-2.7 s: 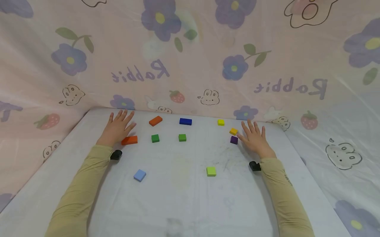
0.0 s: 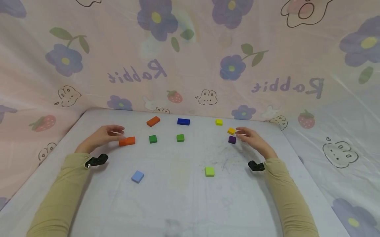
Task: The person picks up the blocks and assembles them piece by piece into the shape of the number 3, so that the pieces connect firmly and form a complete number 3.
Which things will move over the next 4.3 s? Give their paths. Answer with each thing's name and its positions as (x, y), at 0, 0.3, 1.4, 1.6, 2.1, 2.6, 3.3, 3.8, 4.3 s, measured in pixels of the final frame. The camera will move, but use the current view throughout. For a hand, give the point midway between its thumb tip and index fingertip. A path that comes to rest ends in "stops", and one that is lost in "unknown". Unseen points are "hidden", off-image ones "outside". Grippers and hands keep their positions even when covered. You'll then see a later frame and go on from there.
orange rectangular block: (127, 141) (127, 141) (127, 141) (127, 141) (127, 141) (133, 141) (157, 138) (168, 144) (173, 148)
purple square block: (232, 140) (232, 140) (232, 140) (231, 140) (232, 139) (229, 138) (214, 137) (202, 141) (194, 145)
left hand: (124, 134) (126, 137) (126, 143) (126, 143) (126, 143) (131, 142) (156, 139) (167, 145) (173, 149)
right hand: (239, 132) (237, 135) (235, 140) (235, 140) (234, 140) (232, 138) (216, 138) (204, 142) (196, 145)

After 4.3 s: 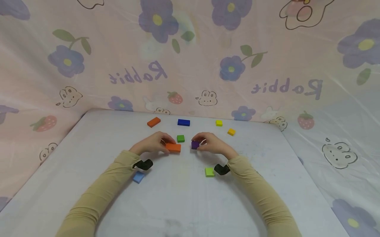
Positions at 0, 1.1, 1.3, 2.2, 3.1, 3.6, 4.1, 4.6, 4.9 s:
purple square block: (195, 145) (189, 151) stops
right hand: (196, 145) (190, 152) (189, 152) (188, 153) (193, 136) (191, 131) (186, 135) (183, 137) (182, 138)

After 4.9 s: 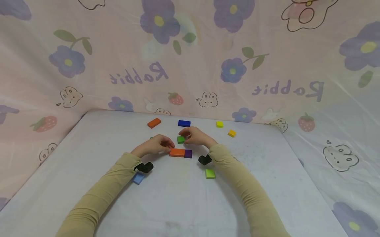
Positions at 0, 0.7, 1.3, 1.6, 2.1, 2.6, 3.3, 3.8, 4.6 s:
green square block: (181, 140) (181, 140) (184, 138) (188, 137) (194, 140) (195, 142) (193, 146) stops
right hand: (182, 139) (182, 140) (185, 138) (189, 137) (195, 139) (196, 142) (194, 146) stops

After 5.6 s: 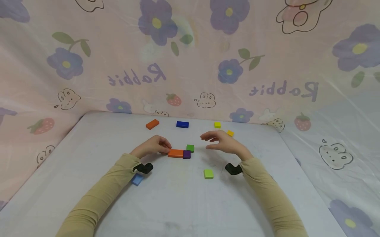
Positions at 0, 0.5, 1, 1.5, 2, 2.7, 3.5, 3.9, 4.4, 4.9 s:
lime green square block: (208, 174) (208, 174) (208, 174) (208, 174) (209, 173) (203, 168) (193, 165) (192, 163) stops
right hand: (205, 144) (211, 158) (210, 169) (210, 173) (210, 175) (204, 169) (194, 165) stops

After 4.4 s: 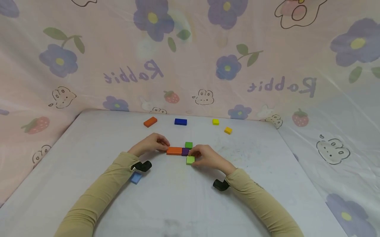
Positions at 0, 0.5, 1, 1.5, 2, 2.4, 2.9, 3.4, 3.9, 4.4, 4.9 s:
right hand: (192, 161) (192, 160) (192, 160) (192, 160) (192, 160) (193, 159) (194, 157) (194, 157) (201, 148) (213, 134) (223, 127)

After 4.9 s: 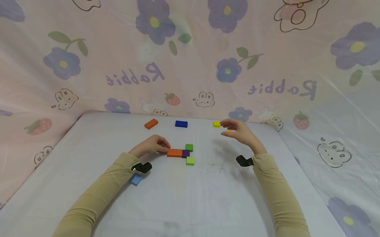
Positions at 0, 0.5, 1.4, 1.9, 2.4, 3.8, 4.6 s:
golden yellow square block: (229, 131) (229, 131) (229, 131) (229, 133) (228, 133) (226, 132) (211, 138)
right hand: (223, 129) (231, 129) (233, 132) (232, 133) (231, 133) (229, 132) (214, 140)

